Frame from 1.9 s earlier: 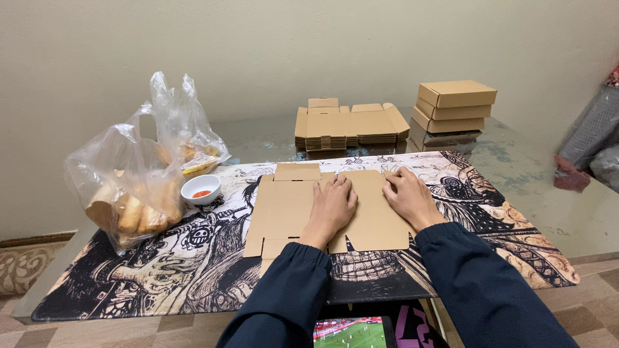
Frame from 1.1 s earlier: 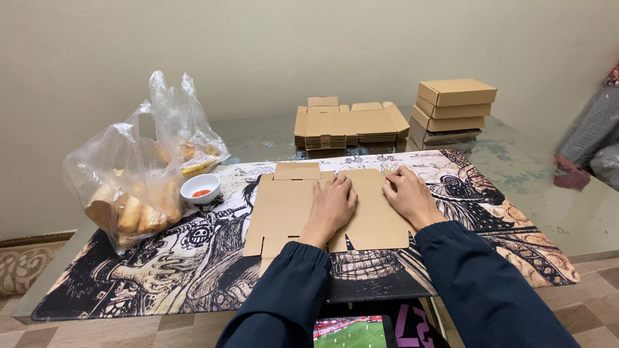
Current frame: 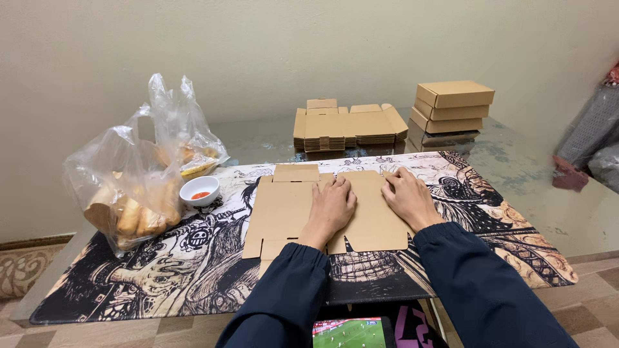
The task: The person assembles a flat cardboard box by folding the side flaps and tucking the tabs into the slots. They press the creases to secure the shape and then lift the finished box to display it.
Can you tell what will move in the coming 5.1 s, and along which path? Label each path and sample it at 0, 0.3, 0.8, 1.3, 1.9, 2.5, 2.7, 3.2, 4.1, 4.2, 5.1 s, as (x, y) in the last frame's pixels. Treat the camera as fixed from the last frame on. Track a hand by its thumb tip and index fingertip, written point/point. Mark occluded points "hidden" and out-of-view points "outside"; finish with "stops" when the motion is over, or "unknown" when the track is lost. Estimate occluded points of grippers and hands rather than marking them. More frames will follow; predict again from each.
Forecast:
flat brown cardboard box blank: (326, 214) (326, 214) (326, 214) (329, 215) (330, 215) (329, 215) (329, 214) (339, 208) stops
left hand: (355, 195)/(354, 187) (354, 195)/(353, 188) (354, 196)/(352, 188) (367, 204)/(348, 186) (366, 202)/(346, 193) (364, 213)/(349, 195) (360, 212)/(354, 195) (361, 204)/(348, 206) (362, 203)/(348, 202) (363, 205)/(347, 199) (378, 229)/(347, 191)
right hand: (385, 187)/(384, 186) (385, 187)/(385, 189) (382, 189)/(383, 190) (382, 187)/(379, 187) (380, 195)/(379, 186) (391, 204)/(385, 198) (390, 206)/(385, 203) (395, 198)/(392, 199) (395, 197)/(393, 197) (395, 199)/(391, 194) (406, 222)/(398, 195)

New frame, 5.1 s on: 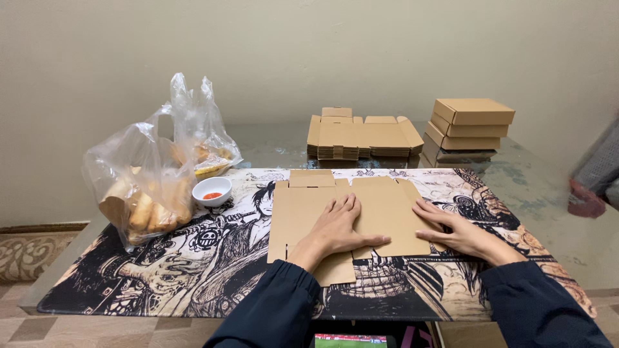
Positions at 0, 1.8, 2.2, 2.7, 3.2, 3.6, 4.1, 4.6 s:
flat brown cardboard box blank: (349, 217) hidden hidden hidden hidden (353, 223) (352, 221) (361, 222)
left hand: (390, 244)/(359, 202) (402, 180)/(365, 243) (320, 167)/(360, 192) (248, 234)/(310, 223) (440, 99)/(410, 142) (382, 188)/(375, 144) (320, 212)/(300, 198) (288, 222)/(283, 207)

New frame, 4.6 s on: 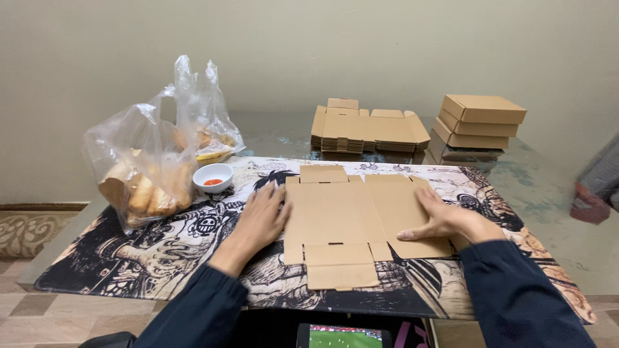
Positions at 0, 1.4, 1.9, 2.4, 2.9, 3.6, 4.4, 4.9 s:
flat brown cardboard box blank: (364, 216) (365, 139) (319, 116) (344, 139) (353, 131) (356, 134) (355, 136) (353, 139)
left hand: (291, 212)/(286, 197) (292, 191)/(271, 229) (319, 202)/(339, 222) (301, 213)/(306, 207) (306, 214)/(309, 208) (304, 214)/(302, 201) (306, 220)/(301, 203) (307, 224)/(302, 209)
right hand: (398, 244)/(417, 195) (528, 161)/(503, 139) (386, 217)/(371, 210) (395, 216)/(390, 217) (397, 214)/(396, 210) stops

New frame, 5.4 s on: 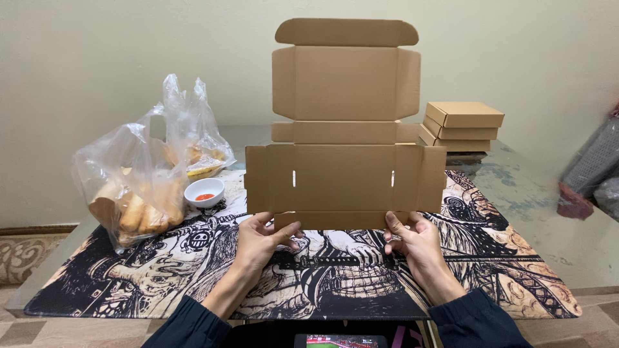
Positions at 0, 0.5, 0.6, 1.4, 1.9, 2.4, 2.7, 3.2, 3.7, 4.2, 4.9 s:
left hand: (300, 231)/(294, 214) (300, 227)/(297, 217) (299, 227)/(296, 216) (302, 226)/(300, 222) (298, 227)/(299, 225) (298, 225)/(299, 223) (297, 223)/(298, 221) (301, 233)/(288, 235) (297, 226)/(296, 221) (303, 230)/(300, 227) (304, 231)/(298, 230)
right hand: (387, 217)/(389, 218) (392, 213)/(390, 213) (392, 213)/(389, 214) (395, 214)/(393, 218) (392, 218)/(393, 218) (391, 219)/(391, 219) (390, 219)/(390, 218) (388, 221)/(403, 226) (389, 220)/(401, 226) (387, 221)/(390, 221) (389, 216)/(386, 220)

